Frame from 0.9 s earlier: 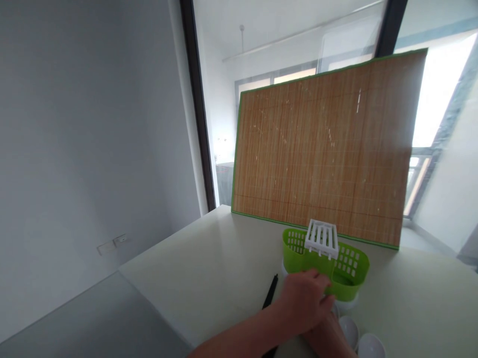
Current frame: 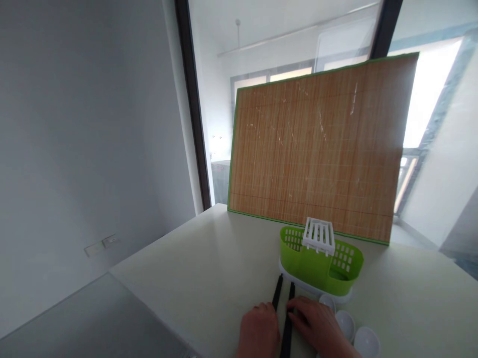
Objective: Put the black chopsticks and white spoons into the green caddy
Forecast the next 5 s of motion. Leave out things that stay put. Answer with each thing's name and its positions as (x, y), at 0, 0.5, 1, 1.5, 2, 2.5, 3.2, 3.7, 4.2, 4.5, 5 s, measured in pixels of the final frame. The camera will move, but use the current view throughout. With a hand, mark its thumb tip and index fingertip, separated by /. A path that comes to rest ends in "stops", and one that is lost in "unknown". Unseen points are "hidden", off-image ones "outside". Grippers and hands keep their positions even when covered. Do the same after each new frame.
pair of black chopsticks: (275, 303) (263, 296) (263, 309) (262, 266) (261, 263) (287, 274) (284, 225) (299, 220) (305, 220) (301, 229) (301, 231)
left hand: (265, 322)/(270, 318) (253, 307)/(259, 308) (261, 309)/(261, 316) (259, 272)/(262, 269) (262, 268)/(264, 266) (291, 289)/(295, 288) (287, 224)/(287, 220) (303, 215)/(301, 214) (304, 227)/(302, 226) (300, 231)/(297, 231) (282, 248)/(284, 241)
right hand: (295, 315)/(288, 312) (296, 314)/(289, 312) (297, 314)/(291, 313) (297, 315)/(291, 313) (297, 314)/(291, 313) (290, 316)/(287, 310) (297, 301)/(292, 296) (298, 304)/(292, 308) stops

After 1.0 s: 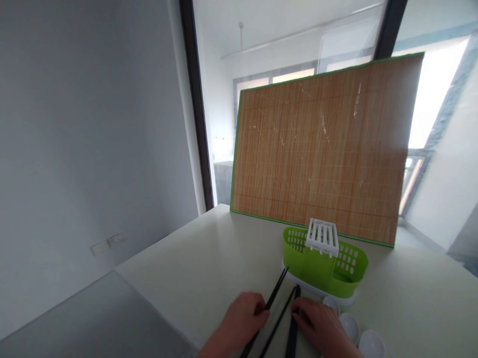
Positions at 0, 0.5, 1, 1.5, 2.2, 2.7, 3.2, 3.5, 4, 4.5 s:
pair of black chopsticks: (266, 309) (264, 266) (264, 263) (290, 275) (288, 226) (302, 221) (308, 221) (304, 230) stops
left hand: (264, 309)/(264, 316) (262, 273)/(264, 269) (265, 268)/(266, 267) (294, 290)/(298, 289) (291, 225)/(290, 221) (305, 216)/(304, 215) (307, 227)/(305, 227) (303, 231)/(300, 232) (285, 249)/(287, 242) (286, 349)/(281, 316)
right hand: (299, 315)/(294, 314) (300, 316)/(293, 314) (300, 316)/(293, 314) (293, 317)/(290, 311) (300, 302)/(294, 297) (301, 305)/(295, 309) (300, 305)/(296, 311) (301, 307)/(295, 310) stops

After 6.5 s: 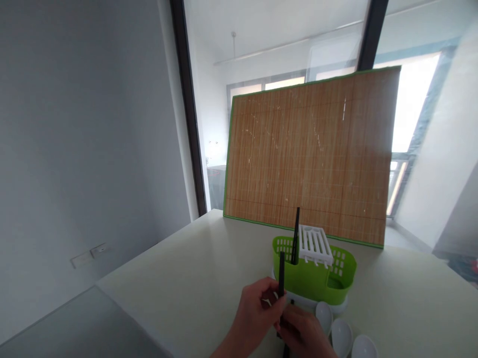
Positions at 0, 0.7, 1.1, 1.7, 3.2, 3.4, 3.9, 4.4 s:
pair of black chopsticks: (282, 292) (264, 247) (284, 226) (293, 237) stops
pair of black chopsticks: (287, 349) (287, 349) (287, 349) (287, 349) (263, 316) (265, 301) (282, 291) (279, 299)
left hand: (285, 299)/(285, 299) (268, 250)/(269, 245) (287, 219)/(284, 218) (295, 233)/(293, 231) (250, 342)/(254, 338) (264, 316)/(268, 310) (286, 307)/(285, 304) (283, 301)/(287, 298)
right hand: (279, 327)/(279, 331) (288, 322)/(280, 315) (290, 318)/(283, 318) (290, 320)/(285, 322) (290, 322)/(284, 322) (281, 346)/(272, 329) (284, 335)/(277, 334) (284, 341)/(280, 337)

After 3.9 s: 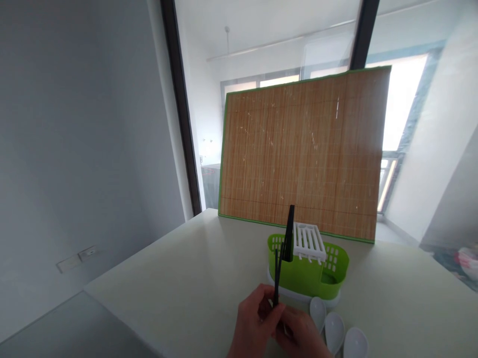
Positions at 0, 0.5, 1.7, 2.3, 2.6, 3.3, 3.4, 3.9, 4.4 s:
pair of black chopsticks: (276, 288) (274, 297) (285, 232) stops
white spoon: (317, 311) (317, 311) (317, 311) (317, 311) (317, 311) (313, 323) (311, 322) (287, 301) (275, 219)
left hand: (281, 304)/(279, 302) (278, 299)/(281, 296) (288, 229)/(284, 228) (266, 249)/(267, 244) (283, 277)/(283, 280) (301, 314)/(299, 314) (303, 314)/(299, 315) (284, 274)/(283, 281) (268, 207)/(266, 207)
right hand: (279, 331)/(272, 331) (280, 338)/(275, 334) (282, 329)/(276, 329) (290, 314)/(284, 316) (313, 291)/(311, 296) (322, 304)/(324, 310) (322, 304)/(322, 310) (303, 293)/(301, 290) (300, 299)/(295, 300)

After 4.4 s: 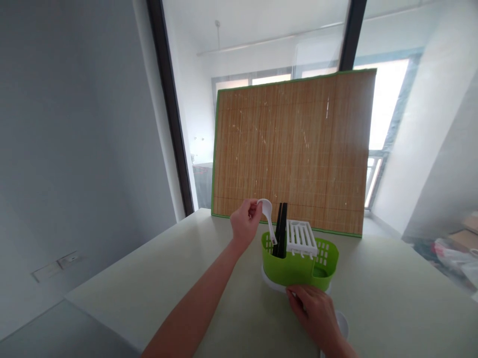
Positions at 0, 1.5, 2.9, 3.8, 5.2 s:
white spoon: (268, 217) (272, 236) stops
white spoon: hidden (323, 326) (275, 275) (271, 235) (271, 238)
white spoon: (341, 325) (341, 325) (341, 325) (341, 325) (321, 327)
left hand: (261, 205)/(259, 206) (328, 323)/(326, 310) (263, 265)/(261, 265) (264, 234)/(263, 228) (299, 311)/(299, 310)
right hand: (293, 294)/(289, 295) (320, 275)/(318, 275) (286, 304)/(283, 300) (292, 300)/(284, 298) (319, 309)/(321, 316)

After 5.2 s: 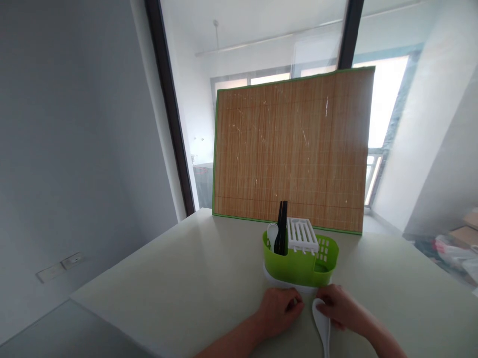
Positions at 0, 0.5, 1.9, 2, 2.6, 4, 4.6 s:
green utensil caddy: (300, 258) (300, 258) (300, 258) (300, 258) (300, 258) (298, 258) (348, 260)
white spoon: (322, 321) (296, 302) (271, 233) stops
left hand: (301, 307)/(301, 306) (297, 295)/(296, 287) (267, 228)/(265, 234) (267, 230)/(265, 235) (287, 277)/(283, 284) (290, 296)/(286, 303) (292, 298)/(286, 305)
right hand: (320, 305)/(322, 312) (311, 290)/(305, 276) (302, 290)/(294, 280) (302, 290)/(293, 280) (294, 299)/(289, 301) (317, 269)/(322, 278) (382, 272)/(381, 273)

